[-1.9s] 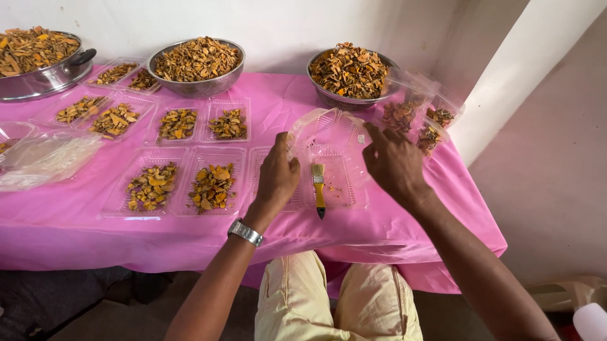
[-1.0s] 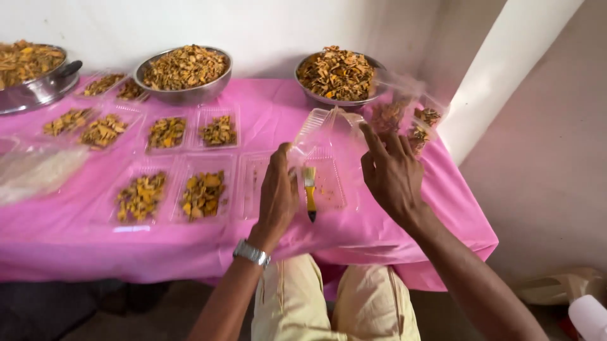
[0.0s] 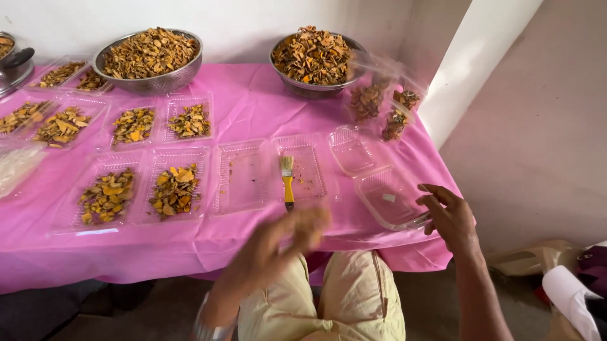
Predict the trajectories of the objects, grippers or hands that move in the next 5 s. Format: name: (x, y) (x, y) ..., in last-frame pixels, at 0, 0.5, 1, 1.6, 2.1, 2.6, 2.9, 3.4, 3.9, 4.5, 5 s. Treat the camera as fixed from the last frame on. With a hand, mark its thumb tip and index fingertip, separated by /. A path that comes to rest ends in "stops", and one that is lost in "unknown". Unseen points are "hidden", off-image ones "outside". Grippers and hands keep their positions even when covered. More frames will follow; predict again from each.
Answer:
yellow-handled paintbrush: (287, 182) (287, 182) (287, 182) (286, 183) (310, 200) (323, 199) (327, 200) (323, 205) (330, 212) (353, 195) (418, 189)
large clear clamshell with crumbs: (272, 172) (272, 172) (272, 172) (272, 172) (268, 193) (268, 194) (268, 195) (270, 192) (268, 197) stops
left hand: (316, 232)/(328, 213) (292, 273)/(296, 265) (260, 278)/(267, 276) (234, 230)/(235, 222) (226, 251)/(213, 258) (229, 237)/(252, 248) (231, 237)/(252, 246) (225, 231)/(249, 243) (230, 235)/(247, 239) (236, 236)/(247, 247) (238, 237)/(250, 244)
right hand: (424, 199)/(418, 187) (441, 202)/(447, 192) (372, 218)/(366, 207) (296, 210)/(290, 197) (321, 219)/(325, 206) (337, 231)/(338, 216) (342, 237)/(344, 219) (342, 235)/(343, 219) (355, 233)/(350, 224) (363, 235)/(362, 221) (404, 225)/(402, 208)

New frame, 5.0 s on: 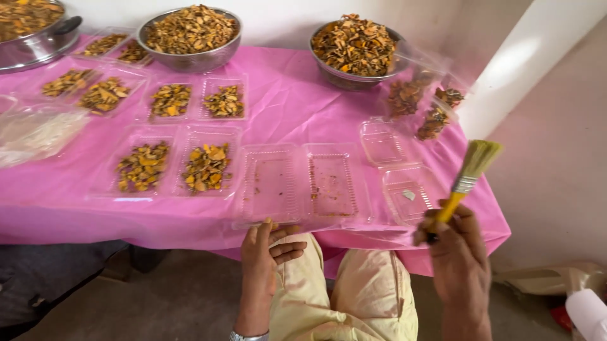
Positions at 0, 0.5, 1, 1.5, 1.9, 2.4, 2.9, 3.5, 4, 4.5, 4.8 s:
small clear clamshell container: (402, 170) (402, 170) (402, 170) (402, 170) (402, 170) (402, 170) (402, 170) (402, 170) (394, 170) (380, 164) (383, 160)
yellow-handled paintbrush: (460, 189) (466, 202) (343, 174) (312, 152) (233, 145) (285, 153) (342, 164) (385, 136) (431, 156) (404, 147) (387, 121)
large clear clamshell with crumbs: (302, 184) (299, 190) (259, 246) (238, 251) (204, 273) (78, 268) (120, 181) (142, 162) stops
clear clamshell of dried orange slices: (175, 165) (175, 165) (175, 165) (175, 165) (174, 167) (230, 176) (289, 179) (292, 166) stops
left hand: (266, 220)/(276, 227) (267, 224)/(274, 230) (213, 284)/(225, 283) (197, 303)/(215, 292) (164, 333)/(179, 328) (40, 338)/(72, 326) (71, 211)/(101, 226) (131, 211)/(142, 228) (237, 208)/(239, 190) (254, 191)/(260, 168) (312, 162)/(322, 153)
right hand: (440, 225)/(440, 207) (442, 211)/(436, 202) (340, 185)/(333, 182) (309, 162)/(306, 169) (238, 164)/(243, 172) (294, 176)/(293, 179) (347, 181)/(349, 172) (392, 151)/(388, 152) (426, 168)/(424, 173) (403, 159)/(409, 155) (387, 132)/(390, 125)

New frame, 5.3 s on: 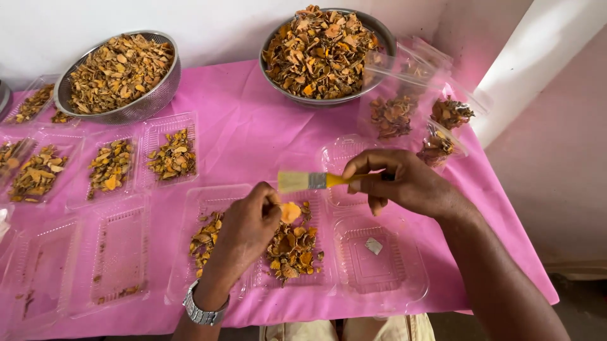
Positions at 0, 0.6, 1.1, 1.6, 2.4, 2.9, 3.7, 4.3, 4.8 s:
yellow-handled paintbrush: (330, 180) (316, 209) (344, 181) (323, 205) (375, 142) (343, 185) (326, 207) (333, 211) (341, 191)
dried orange slice: (289, 212) (277, 202) (279, 208) (274, 216) (365, 186) (365, 186) (365, 186) (365, 186) hidden
left hand: (277, 217)/(279, 210) (266, 208)/(272, 201) (270, 213)/(272, 202) (268, 225)/(267, 223) (277, 213)/(278, 209) (257, 243)/(274, 219) (274, 212)/(278, 205) (273, 211)/(274, 199) (285, 208)/(283, 201)
right hand: (352, 188)/(344, 177) (334, 212)/(323, 206) (360, 194)/(348, 181) (342, 201)/(335, 195) (395, 129)/(394, 134) (351, 173)/(350, 179) (334, 204)/(329, 201) (337, 204)/(330, 199) (355, 175)/(352, 179)

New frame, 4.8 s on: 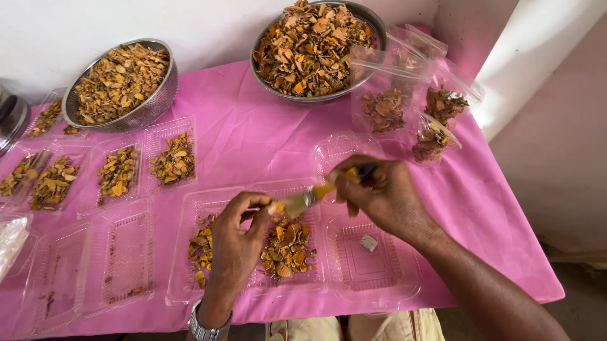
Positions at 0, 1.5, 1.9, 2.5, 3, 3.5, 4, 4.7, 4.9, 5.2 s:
yellow-handled paintbrush: (324, 189) (309, 216) (309, 215) (321, 198) (373, 129) (324, 188) (306, 208) (368, 137) (364, 142) (345, 160)
round dried orange slice: hidden (263, 215) (266, 210) (279, 225) (350, 188) stops
small dried orange slice: hidden hidden hidden hidden hidden (283, 233) (265, 217) (327, 172) stops
left hand: (274, 207)/(272, 201) (261, 223)/(263, 217) (262, 224)/(261, 218) (267, 226)/(269, 217) (307, 188)/(312, 188) (283, 231)/(284, 233) (263, 220)/(270, 218) (332, 179)/(336, 176) (295, 220)/(299, 224) (282, 272)/(283, 242)
right hand: (337, 173)/(335, 177) (318, 211)/(309, 206) (318, 208)/(312, 202) (332, 176)/(331, 187) (389, 120)/(384, 121) (334, 178)/(330, 176) (315, 208)/(309, 201) (388, 126)/(384, 128) (380, 131)/(378, 135) (356, 151)/(355, 153)

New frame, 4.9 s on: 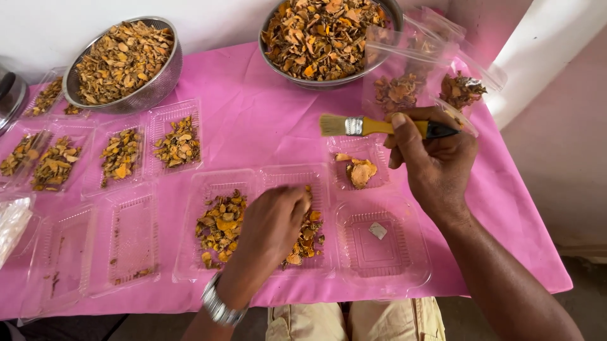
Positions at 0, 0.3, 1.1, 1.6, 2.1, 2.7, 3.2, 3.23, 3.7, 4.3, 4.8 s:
yellow-handled paintbrush: (379, 126) (359, 144) (353, 153) (334, 182) (313, 208) (378, 124) (379, 124) (378, 124) (379, 124) (368, 131) (343, 162)
small dried orange slice: hidden hidden hidden (283, 233) (269, 216) (323, 176) (316, 173) (315, 173) (327, 178) (346, 182) (346, 182)
left hand: (303, 206)/(306, 210) (288, 257)/(290, 227) (269, 273)/(294, 252) (277, 238)/(279, 235) (270, 217)/(271, 221) (317, 180)/(319, 180) (308, 180)/(312, 183) (308, 180)/(312, 184) (317, 180)/(320, 185) (293, 253)/(297, 231) (280, 225)/(279, 214)
right hand: (398, 115)/(394, 119) (372, 135)/(370, 138) (362, 144)/(360, 148) (339, 174)/(337, 171) (325, 207)/(317, 198) (399, 111)/(392, 113) (396, 109)/(391, 112) (396, 109)/(390, 112) (395, 113)/(389, 115) (384, 120)/(381, 129) (356, 150)/(350, 153)

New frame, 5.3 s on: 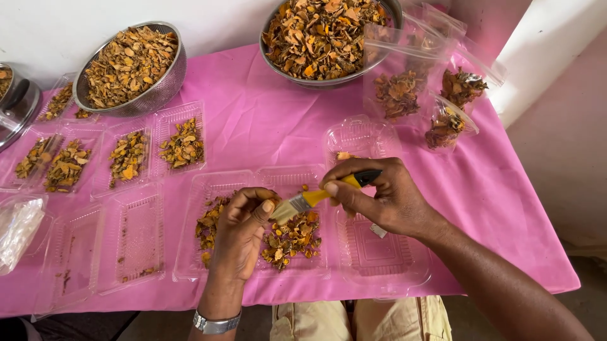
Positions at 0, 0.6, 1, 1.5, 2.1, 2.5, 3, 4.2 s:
yellow-handled paintbrush: (318, 195) (323, 188) (382, 115) (361, 137) (319, 201) (377, 115) (370, 124) (374, 118)
small dried orange slice: (271, 206) (271, 199) (348, 160) hidden hidden hidden hidden hidden
small dried orange slice: hidden hidden hidden hidden (274, 206) (333, 169) hidden hidden
left hand: (267, 204)/(268, 195) (269, 191)/(267, 197) (348, 169)/(340, 163) (301, 229)/(300, 229) (271, 205)/(273, 206) (327, 173)/(329, 172) (293, 210)/(295, 201) (332, 168)/(336, 163)
right hand: (331, 184)/(326, 186) (334, 179)/(331, 176) (403, 106)/(395, 110) (375, 127)/(370, 134) (326, 187)/(322, 184) (394, 108)/(388, 108) (385, 116)/(380, 115) (389, 111)/(385, 112)

